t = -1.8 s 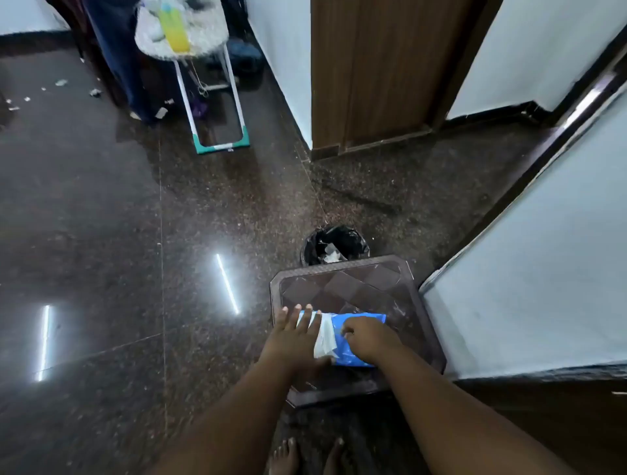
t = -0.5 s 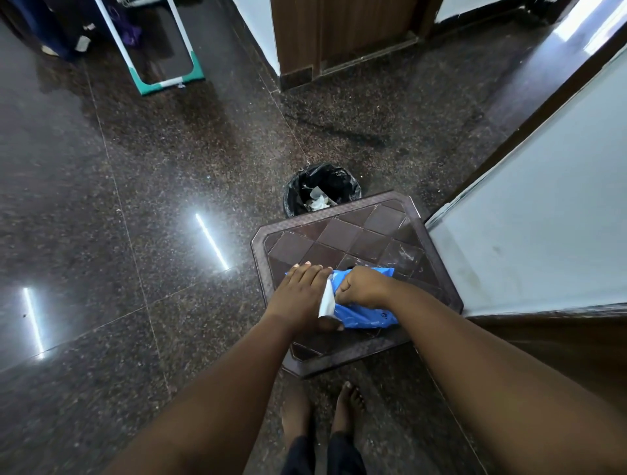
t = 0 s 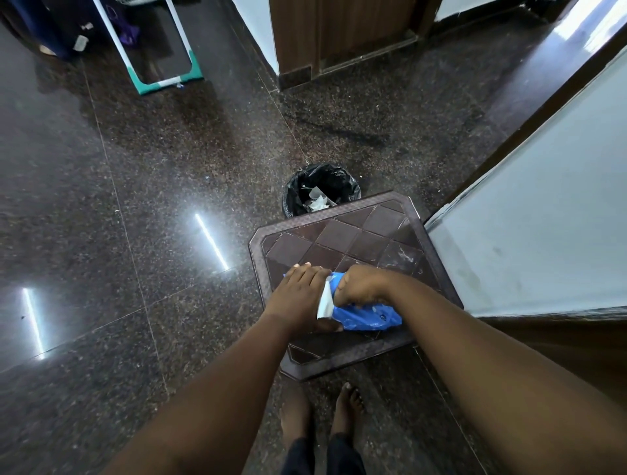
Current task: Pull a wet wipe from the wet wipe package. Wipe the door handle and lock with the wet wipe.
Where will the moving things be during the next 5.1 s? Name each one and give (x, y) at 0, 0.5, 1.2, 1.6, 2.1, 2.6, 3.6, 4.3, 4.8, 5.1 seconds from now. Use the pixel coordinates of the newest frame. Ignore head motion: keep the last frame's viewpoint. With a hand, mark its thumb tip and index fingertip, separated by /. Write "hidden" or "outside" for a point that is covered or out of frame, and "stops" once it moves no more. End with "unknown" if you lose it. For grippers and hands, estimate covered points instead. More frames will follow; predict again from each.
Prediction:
white wet wipe: hidden (351, 287) (386, 288) (581, 408) hidden hidden hidden hidden hidden hidden
left hand: (340, 324)/(327, 268) (341, 323)/(328, 266) (341, 331)/(325, 262) (432, 350)/(427, 259) unknown
right hand: (340, 302)/(344, 302) (360, 272)/(366, 279) (375, 293)/(389, 277) (559, 405)/(578, 424) unknown

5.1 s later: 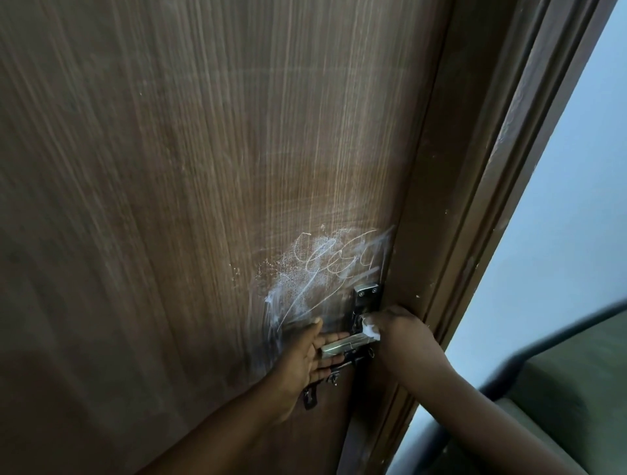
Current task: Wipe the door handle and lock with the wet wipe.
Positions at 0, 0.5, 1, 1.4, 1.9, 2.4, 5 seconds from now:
white wet wipe: (370, 331) (332, 365) (329, 350) (375, 337) (335, 357) (340, 355) hidden
left hand: (316, 320)/(351, 336) (296, 312)/(347, 339) (299, 311)/(348, 338) (300, 316)/(348, 339) (306, 320)/(350, 343) (304, 323)/(347, 345) unknown
right hand: (386, 340)/(367, 337) (344, 370)/(328, 354) (324, 365)/(321, 352) (369, 351)/(371, 346) (335, 366)/(338, 358) (334, 365)/(330, 353) unknown

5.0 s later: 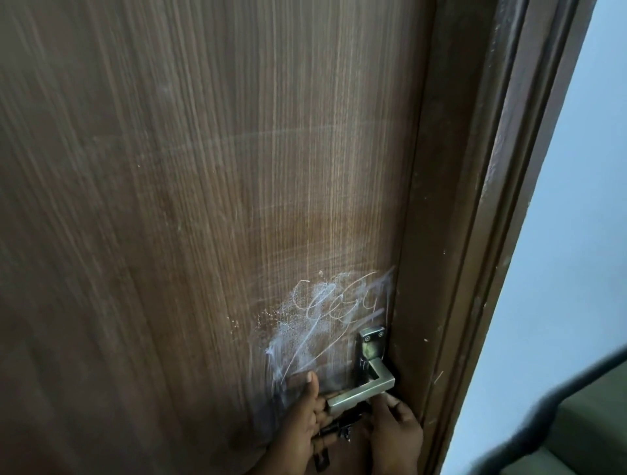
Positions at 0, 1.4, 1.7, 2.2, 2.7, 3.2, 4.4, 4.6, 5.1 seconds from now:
white wet wipe: hidden (391, 410) (363, 360) (369, 343) (375, 327) (363, 337) (357, 366) (363, 346) (367, 333)

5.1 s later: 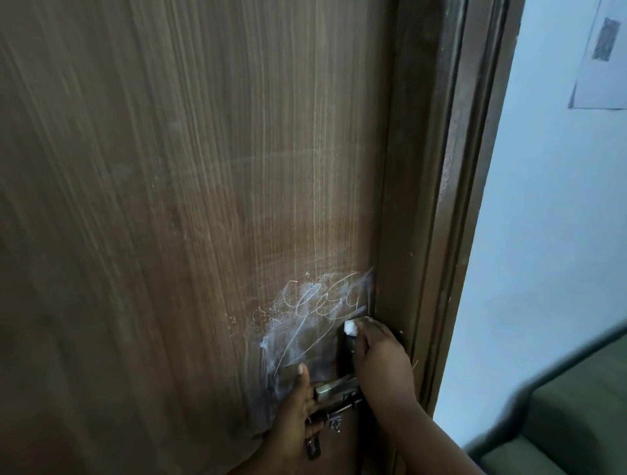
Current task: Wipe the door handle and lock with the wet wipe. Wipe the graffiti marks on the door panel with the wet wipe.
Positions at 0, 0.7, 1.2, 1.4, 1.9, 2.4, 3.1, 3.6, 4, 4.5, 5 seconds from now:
white wet wipe: (351, 328) (365, 344) (365, 377) (365, 385) (358, 383) (381, 368) (363, 275) (341, 277) (322, 284) (297, 294) (253, 333)
left hand: (304, 364)/(332, 376) (305, 369)/(335, 381) (307, 373)/(337, 382) (308, 373)/(343, 389) (305, 371)/(340, 385) (317, 365)/(337, 364) (325, 384)/(322, 379) (321, 378)/(320, 378) unknown
right hand: (358, 333)/(353, 324) (361, 352)/(358, 356) (373, 359)/(344, 367) (395, 367)/(351, 368) (378, 382)/(343, 381) (374, 378)/(374, 371) (362, 286)/(363, 277) (342, 290)/(336, 277) unknown

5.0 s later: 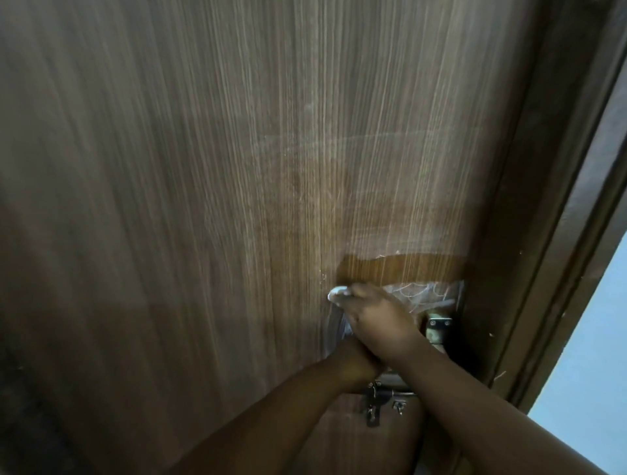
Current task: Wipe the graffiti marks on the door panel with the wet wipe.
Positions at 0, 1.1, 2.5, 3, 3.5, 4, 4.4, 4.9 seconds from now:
white wet wipe: (339, 294) (333, 298) (407, 375) (340, 350) (389, 283) (455, 294) (396, 299) (424, 278)
left hand: (381, 352)/(389, 345) (350, 208)/(344, 161) (362, 222)/(356, 176) (361, 228)/(358, 184) (358, 229)/(358, 183) (358, 229)/(357, 184) (358, 228)/(356, 185) (339, 225)/(355, 187)
right hand: (350, 321)/(336, 302) (330, 313)/(322, 308) (405, 382)/(405, 374) (334, 360)/(329, 346) (384, 297)/(381, 285) (453, 302)/(450, 297) (388, 315)/(383, 299) (419, 285)/(423, 270)

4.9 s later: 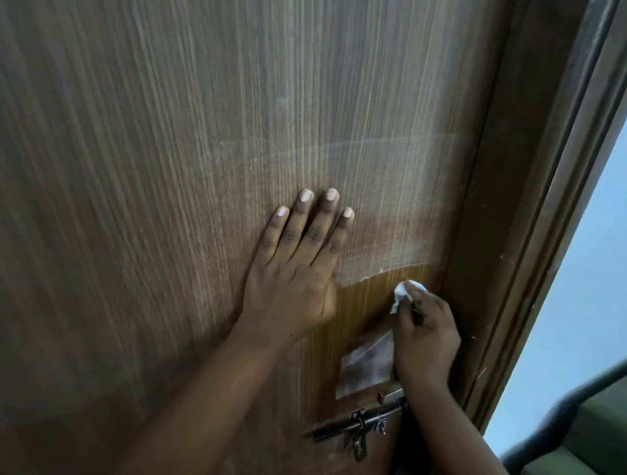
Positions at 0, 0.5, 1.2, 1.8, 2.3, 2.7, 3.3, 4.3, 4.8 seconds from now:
white wet wipe: (407, 293) (381, 271) (426, 313) (350, 377) (349, 390) (364, 353) (388, 340) (377, 384) (345, 372)
left hand: (323, 251)/(339, 204) (321, 252)/(338, 203) (324, 251)/(339, 204) (336, 258)/(339, 209) (338, 271)/(342, 225) (338, 272)/(341, 224) (337, 269)/(338, 222) (339, 274)/(340, 227) unknown
right hand: (402, 301)/(403, 284) (375, 285)/(379, 264) (428, 336)/(418, 316) (350, 386)/(339, 378) (306, 447)/(339, 395) (302, 427)/(347, 356) (332, 410)/(372, 340) (317, 444)/(365, 377) unknown

